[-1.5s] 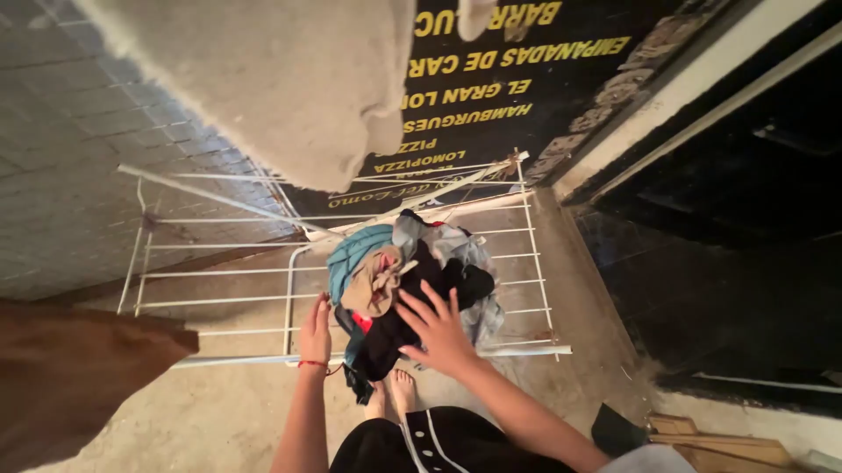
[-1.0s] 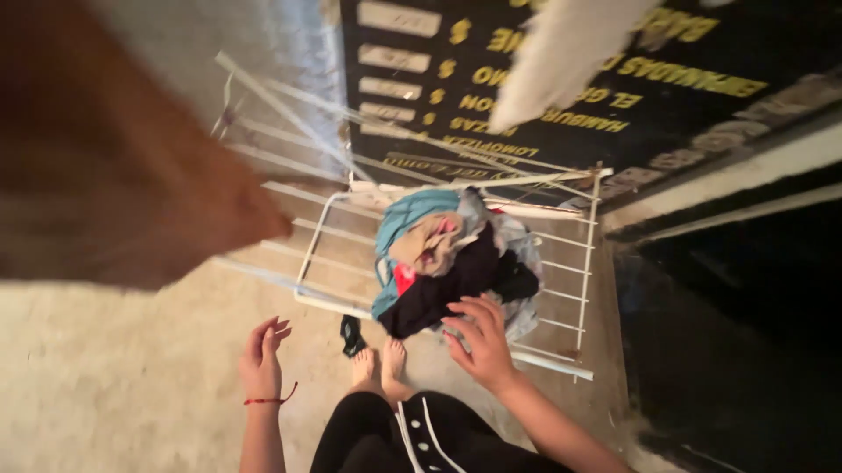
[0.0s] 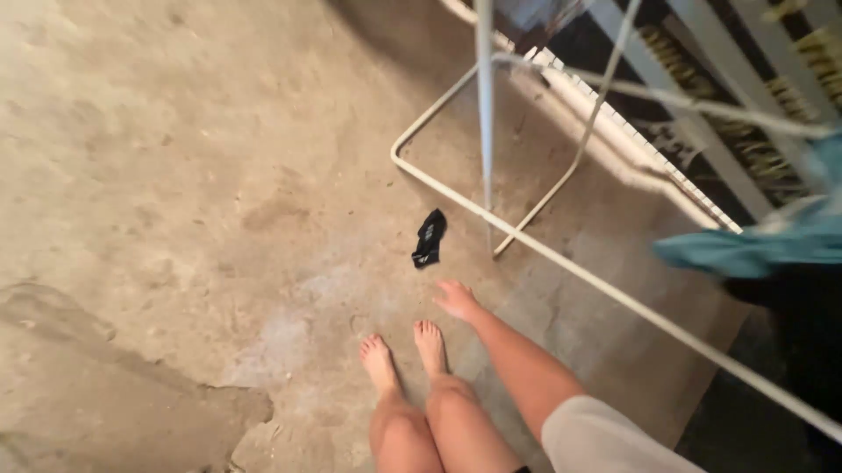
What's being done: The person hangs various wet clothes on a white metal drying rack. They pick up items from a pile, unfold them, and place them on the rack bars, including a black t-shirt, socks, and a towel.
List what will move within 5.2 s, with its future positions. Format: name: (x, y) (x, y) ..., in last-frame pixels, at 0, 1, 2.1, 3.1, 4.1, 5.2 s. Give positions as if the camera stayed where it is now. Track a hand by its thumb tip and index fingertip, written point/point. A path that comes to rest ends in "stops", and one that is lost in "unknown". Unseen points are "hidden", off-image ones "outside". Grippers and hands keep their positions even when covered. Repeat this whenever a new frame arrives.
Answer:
black sock with white logo: (429, 239) outside hidden outside hidden hidden
left hand: (387, 457)/(389, 457) outside unknown
right hand: (430, 294)/(434, 281) outside unknown

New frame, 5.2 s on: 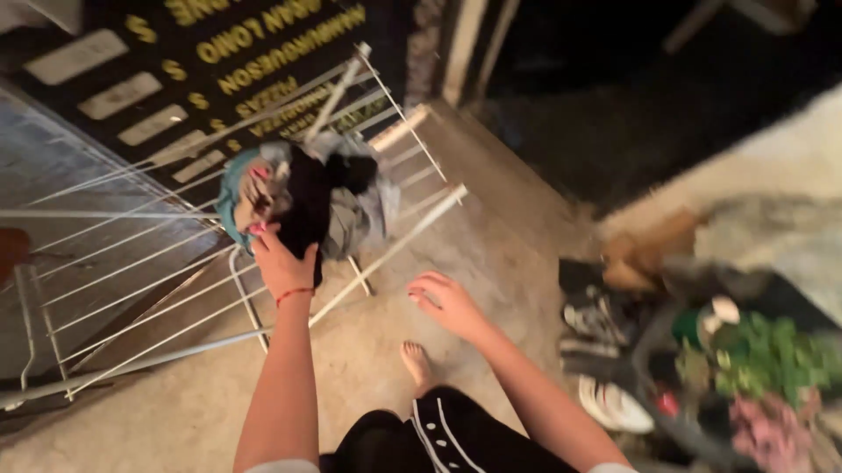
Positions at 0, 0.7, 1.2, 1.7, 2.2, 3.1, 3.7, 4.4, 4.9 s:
black top with white lettering: (305, 204) (280, 178) (307, 69) (507, 134) (616, 405) hidden outside outside outside
left hand: (313, 248)/(277, 225) (227, 158)/(216, 153) (245, 81)/(203, 29) (464, 99)/(459, 80) (680, 423)/(714, 413) unknown
right hand: (414, 294)/(406, 287) (322, 158)/(301, 132) (394, 23)/outside (605, 157)/(610, 117) outside outside unknown

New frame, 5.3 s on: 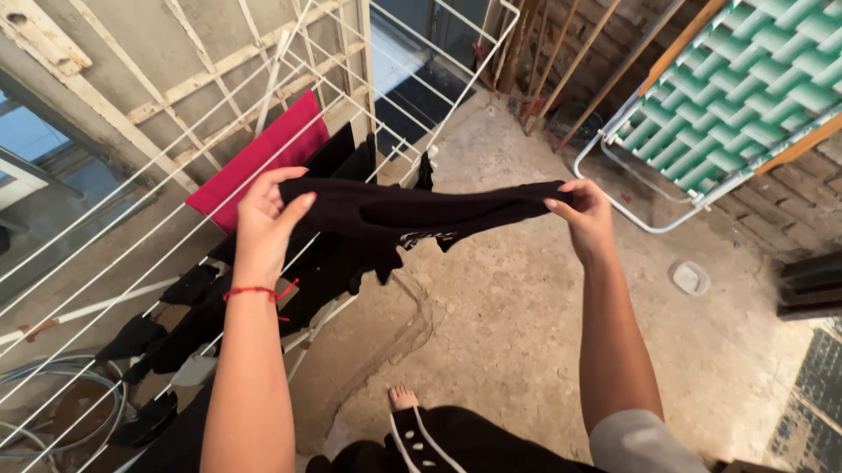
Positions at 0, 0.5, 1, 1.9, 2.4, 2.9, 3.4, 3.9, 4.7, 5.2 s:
black top with white lettering: (414, 214) (418, 221) (461, 249) outside (148, 282) (67, 258) (135, 272) (136, 300) (146, 294) (147, 282)
left hand: (312, 193)/(299, 165) (455, 174)/(446, 127) (389, 314)/(374, 298) outside (63, 316)/(71, 314) outside (72, 311)/(70, 319) (52, 345)/(44, 340) (46, 342)/(30, 349) outside
right hand: (544, 202)/(564, 192) (449, 189)/(457, 178) (513, 184)/(507, 166) (46, 61)/(43, 64) (172, 223)/(167, 217) (121, 157)/(134, 157) (157, 232)/(152, 224) (167, 249)/(168, 244) (170, 243)/(172, 240) (37, 395)/(45, 400)

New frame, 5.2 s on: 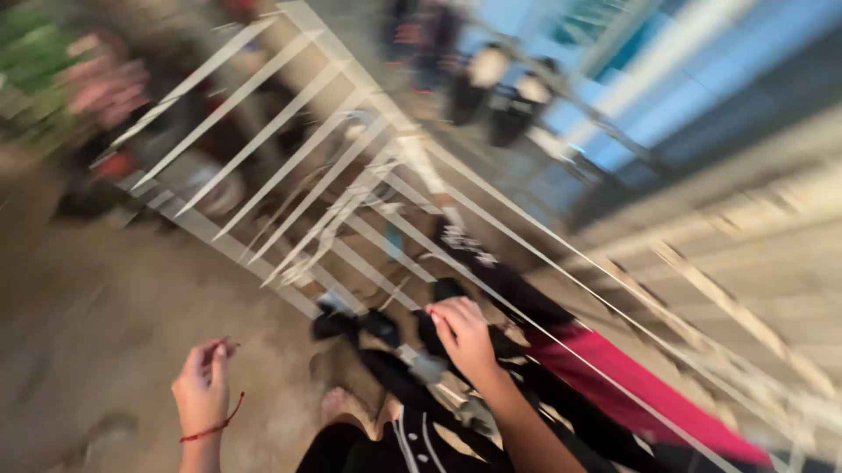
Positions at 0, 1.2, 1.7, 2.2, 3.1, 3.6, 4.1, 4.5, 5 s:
light gray sock: hidden (60, 452) (60, 452) (3, 430) outside outside (371, 372) (389, 319) (386, 320)
left hand: (225, 351)/(229, 347) outside/(102, 471) (141, 421)/(132, 433) (26, 450)/(14, 460) outside outside (358, 326)/(363, 323) (365, 308)/(364, 303) (379, 314)/(387, 308)
right hand: (438, 318)/(430, 316) (263, 363)/(268, 366) unknown

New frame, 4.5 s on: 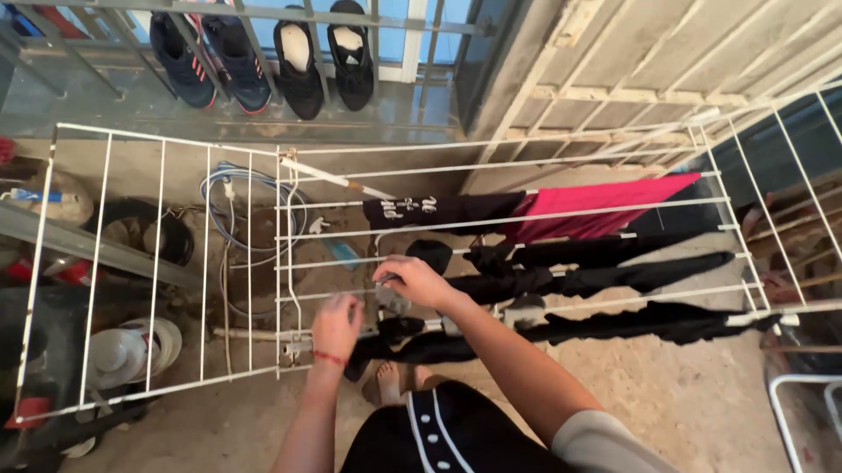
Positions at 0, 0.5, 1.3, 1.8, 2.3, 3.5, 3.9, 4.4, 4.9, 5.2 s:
left hand: (362, 309)/(359, 306) (377, 304)/(379, 295) outside outside outside unknown
right hand: (382, 284)/(379, 278) (385, 292)/(380, 282) outside outside outside unknown

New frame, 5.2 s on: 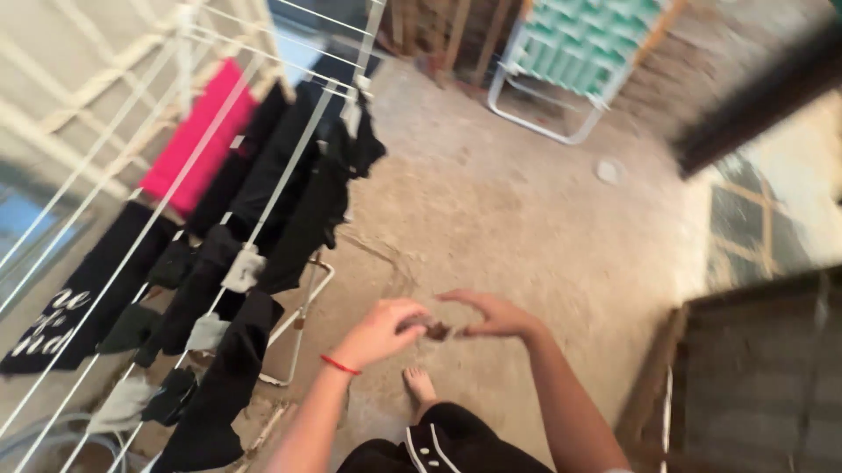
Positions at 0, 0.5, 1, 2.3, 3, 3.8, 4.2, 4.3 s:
beige underwear: (432, 328) (311, 424) outside outside hidden hidden hidden hidden
left hand: (421, 333)/(428, 320) (289, 453)/(273, 439) outside outside outside outside outside outside
right hand: (457, 336)/(440, 306) (295, 433)/(301, 428) outside (323, 428)/(330, 422) outside outside outside outside

